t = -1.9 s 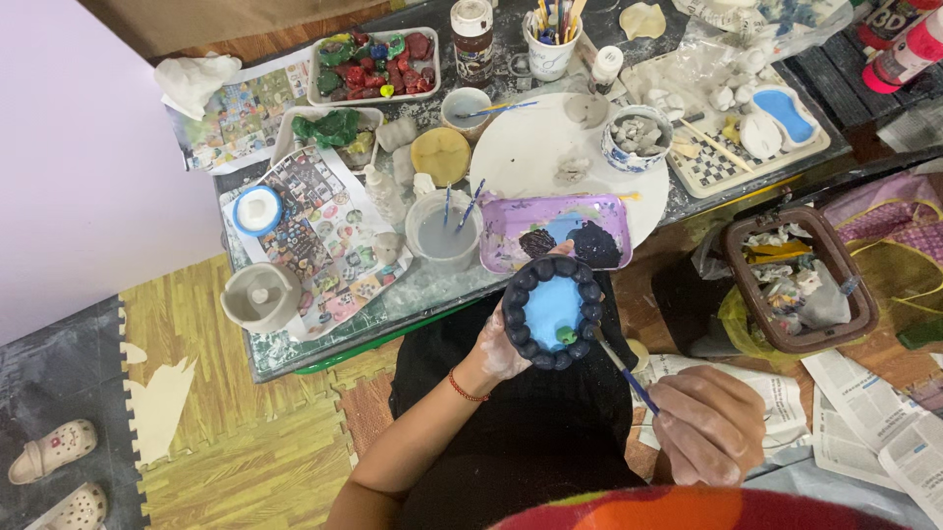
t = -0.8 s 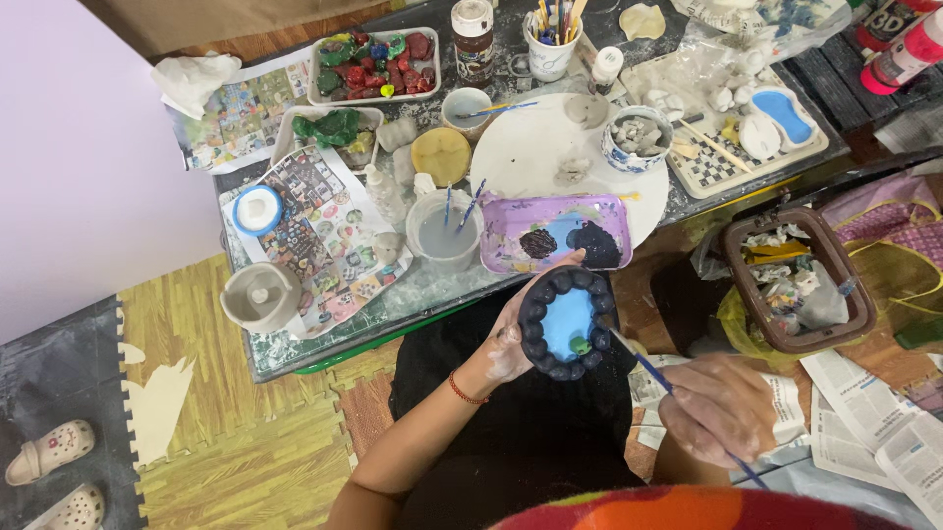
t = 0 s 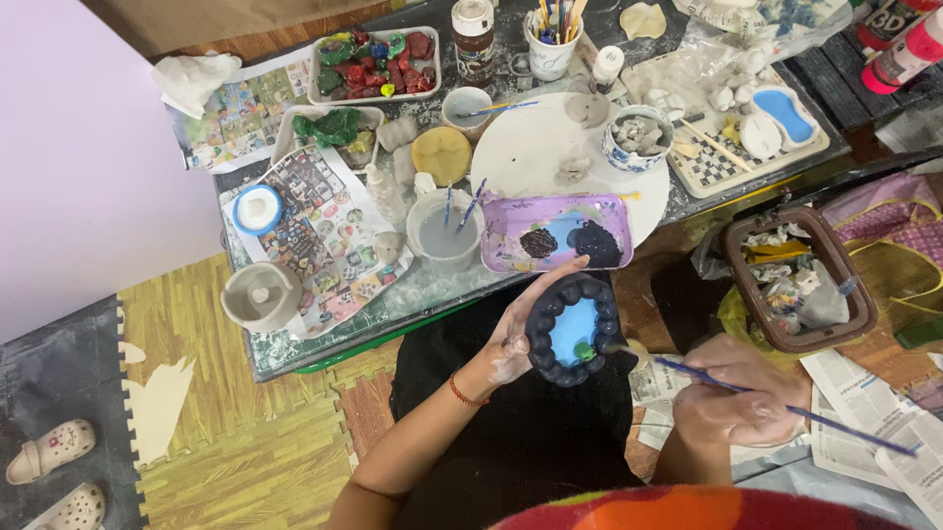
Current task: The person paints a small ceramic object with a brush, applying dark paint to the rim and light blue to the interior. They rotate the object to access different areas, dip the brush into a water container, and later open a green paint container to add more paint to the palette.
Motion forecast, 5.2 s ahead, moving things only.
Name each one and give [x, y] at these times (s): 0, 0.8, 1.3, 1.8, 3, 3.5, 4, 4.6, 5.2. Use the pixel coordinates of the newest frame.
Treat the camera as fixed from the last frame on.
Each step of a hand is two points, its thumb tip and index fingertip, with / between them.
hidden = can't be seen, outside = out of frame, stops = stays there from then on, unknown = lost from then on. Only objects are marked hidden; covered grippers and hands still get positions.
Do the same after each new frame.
black and blue ceramic pond dish: [572, 330] [544, 300] [517, 283] [518, 285] [554, 191] [548, 109] [501, 120] [474, 145] [482, 146]
long blue paintbrush: [766, 400] [729, 363] [666, 240] [664, 241] [743, 224] [701, 208] [648, 153] [669, 161] [599, 174]
left hand: [522, 346]/[577, 265] [497, 328]/[540, 243] [524, 342]/[452, 235] [529, 343]/[444, 232] [584, 224]/[503, 165] [562, 168]/[492, 49] [456, 95]/[470, 76] [454, 93]/[465, 106] [467, 93]/[478, 109]
right hand: [761, 391]/[736, 368] [683, 336]/[734, 317] [666, 229]/[657, 237] [669, 233]/[653, 236] [753, 225]/[727, 210] [743, 160]/[703, 160] [651, 140]/[623, 134] [672, 156]/[624, 151] [611, 134]/[573, 137]

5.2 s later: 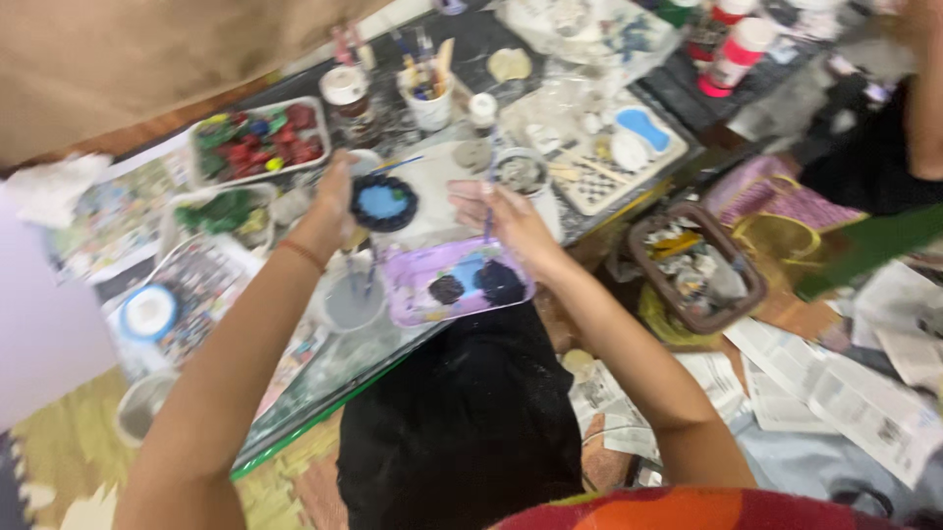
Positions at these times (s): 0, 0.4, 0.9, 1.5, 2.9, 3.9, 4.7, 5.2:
long blue paintbrush: [488, 218] [521, 192] [569, 230] [440, 244] [376, 156] [386, 171] stops
thin blue paintbrush: [349, 273] [349, 273] [349, 273] [349, 273] [349, 273] [349, 273] [395, 133] [373, 157]
paint-flecked dark blue paintbrush: [371, 271] [371, 271] [371, 271] [371, 271] [371, 271] [349, 260] [410, 106] [383, 134]
left hand: [356, 155]/[372, 168] [359, 164]/[352, 176] [398, 185]/[378, 135] [351, 236]/[309, 158] [310, 218]/[290, 176] [377, 315]/[296, 244] [385, 317]/[305, 253] [382, 317]/[311, 254]
right hand: [487, 183]/[457, 189] [515, 187]/[487, 199] [573, 214]/[570, 217] [429, 245]/[435, 242] [370, 155]/[369, 144] [347, 270]/[340, 246] [413, 105]/[419, 107] [397, 120]/[401, 116]

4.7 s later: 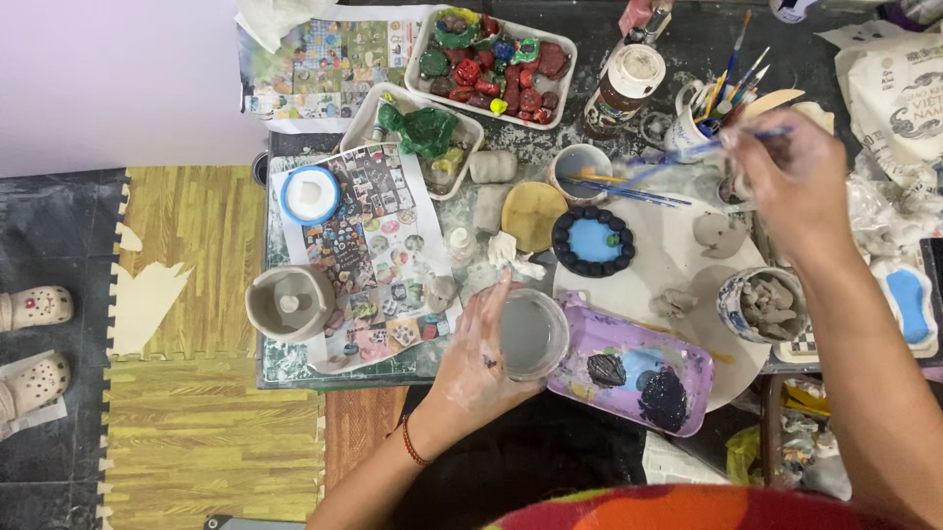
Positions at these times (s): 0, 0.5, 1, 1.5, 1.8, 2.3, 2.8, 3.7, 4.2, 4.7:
clear plastic water cup: [528, 334] [525, 335] [528, 333] [526, 333] [531, 322] [871, 116] outside [832, 134] [840, 128] [840, 128]
thin blue paintbrush: [678, 156] [621, 159] [654, 163] [633, 191] stops
paint-flecked dark blue paintbrush: [729, 141] [653, 140] [681, 153] [771, 192] [592, 332] outside outside [895, 133] stops
left hand: [543, 381]/[509, 279] [541, 380]/[514, 280] [546, 377]/[505, 269] [543, 376]/[495, 264] [552, 384]/[502, 234] [900, 195]/outside [914, 143]/outside [855, 142]/[863, 136] [732, 254]/[769, 233] [550, 318]/[569, 296]
right hand: [730, 139]/[734, 144] [683, 132]/[690, 127] [692, 155]/[703, 149] [791, 179]/[765, 186] [607, 345]/[602, 281] [939, 162]/[899, 140] outside [927, 168]/outside [774, 318]/[778, 315] [697, 348]/[692, 336]

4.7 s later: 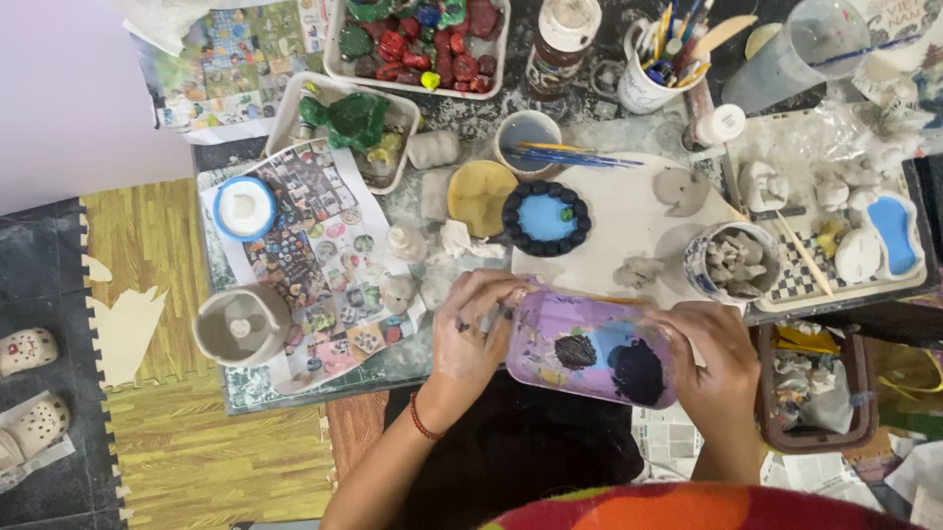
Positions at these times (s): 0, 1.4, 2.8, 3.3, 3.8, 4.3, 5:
purple palette tray: [594, 349] [622, 335] hidden [597, 344] stops
green paint jar: outside outside outside outside outside [822, 329] [506, 395]
white paint jar lid: outside outside outside outside outside [923, 283] [546, 394]
left hand: [511, 312]/[527, 289] [656, 320]/[685, 309] outside outside outside [713, 348]/[800, 198] [505, 443]/[528, 353]
right hand: [668, 326]/[661, 315] [729, 364]/[740, 347] outside outside outside [816, 318]/[912, 198] [532, 442]/[525, 368]

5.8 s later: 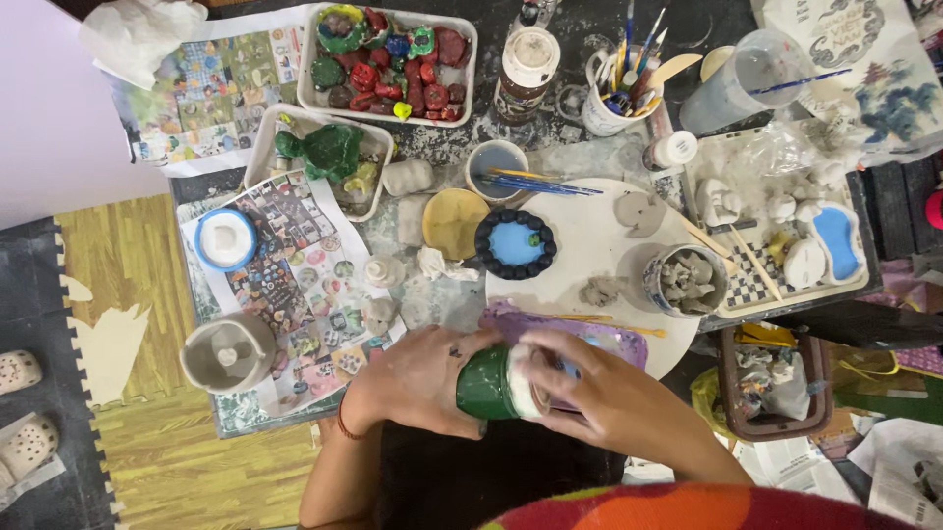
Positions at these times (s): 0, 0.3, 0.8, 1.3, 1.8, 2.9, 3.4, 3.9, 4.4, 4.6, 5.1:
green paint jar: [488, 384] [488, 397] [507, 370] [484, 313] [452, 298] [454, 305] [453, 318] stops
white paint jar lid: [529, 381] [533, 403] [564, 373] [597, 241] [609, 244] stops
yellow paintbrush: [519, 174] [519, 174] [519, 174] [519, 174] [532, 169] [560, 156] [575, 217] [598, 319] [497, 404] [515, 411] [558, 473]
crumpled white tissue: [442, 266] [442, 266] [442, 266] [442, 266] [442, 266] [442, 266] [442, 266] [423, 281] [436, 402] [473, 405] [530, 433]
left hand: [475, 429]/[502, 345] [466, 442]/[516, 378] [483, 415]/[515, 337] [487, 345]/[484, 270] [475, 323]/[442, 265] [429, 339]/[430, 268] [412, 296]/[427, 258] [420, 320]/[418, 307] [412, 454]/[404, 444] [438, 449]/[438, 418] [532, 455]/[541, 433]
right hand: [539, 426]/[519, 368] [541, 445]/[516, 438] [568, 416]/[545, 396] [580, 271]/[609, 211] [559, 180]/[568, 166] [604, 183]/[604, 171] [617, 262]/[622, 258] [623, 381]/[632, 380] [521, 463]/[527, 455] [521, 471]/[525, 465] [566, 499]/[569, 490]

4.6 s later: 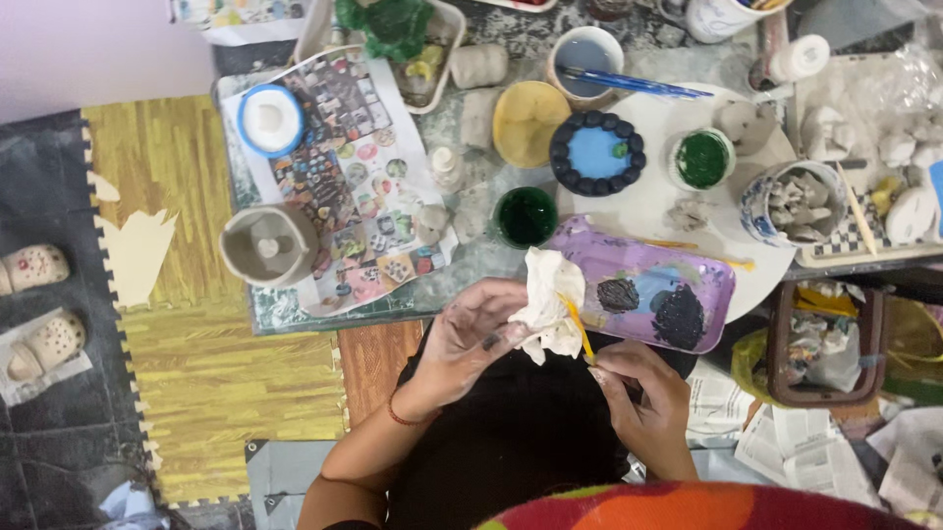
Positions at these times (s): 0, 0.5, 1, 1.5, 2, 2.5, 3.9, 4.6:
yellow paintbrush: [578, 325] [639, 383] [609, 330] [613, 314] [616, 319] [692, 269] [577, 229] [575, 239]
crumpled white tissue: [550, 303] [626, 330] [531, 286] [592, 310] [451, 285] [502, 266] [516, 240] [514, 241]
left hand: [523, 332]/[525, 302] [625, 345]/[635, 325] [537, 298]/[540, 286] [597, 324]/[605, 302] [470, 280]/[471, 267] [527, 267]/[497, 244] [540, 244]/[525, 192] [539, 243]/[525, 193]
right hand: [596, 370]/[605, 363] [639, 403]/[643, 395] [634, 361]/[641, 343] [639, 341]/[640, 330] [633, 344]/[629, 328] [715, 309]/[740, 303] [595, 261]/[608, 254] [591, 270]/[607, 262]

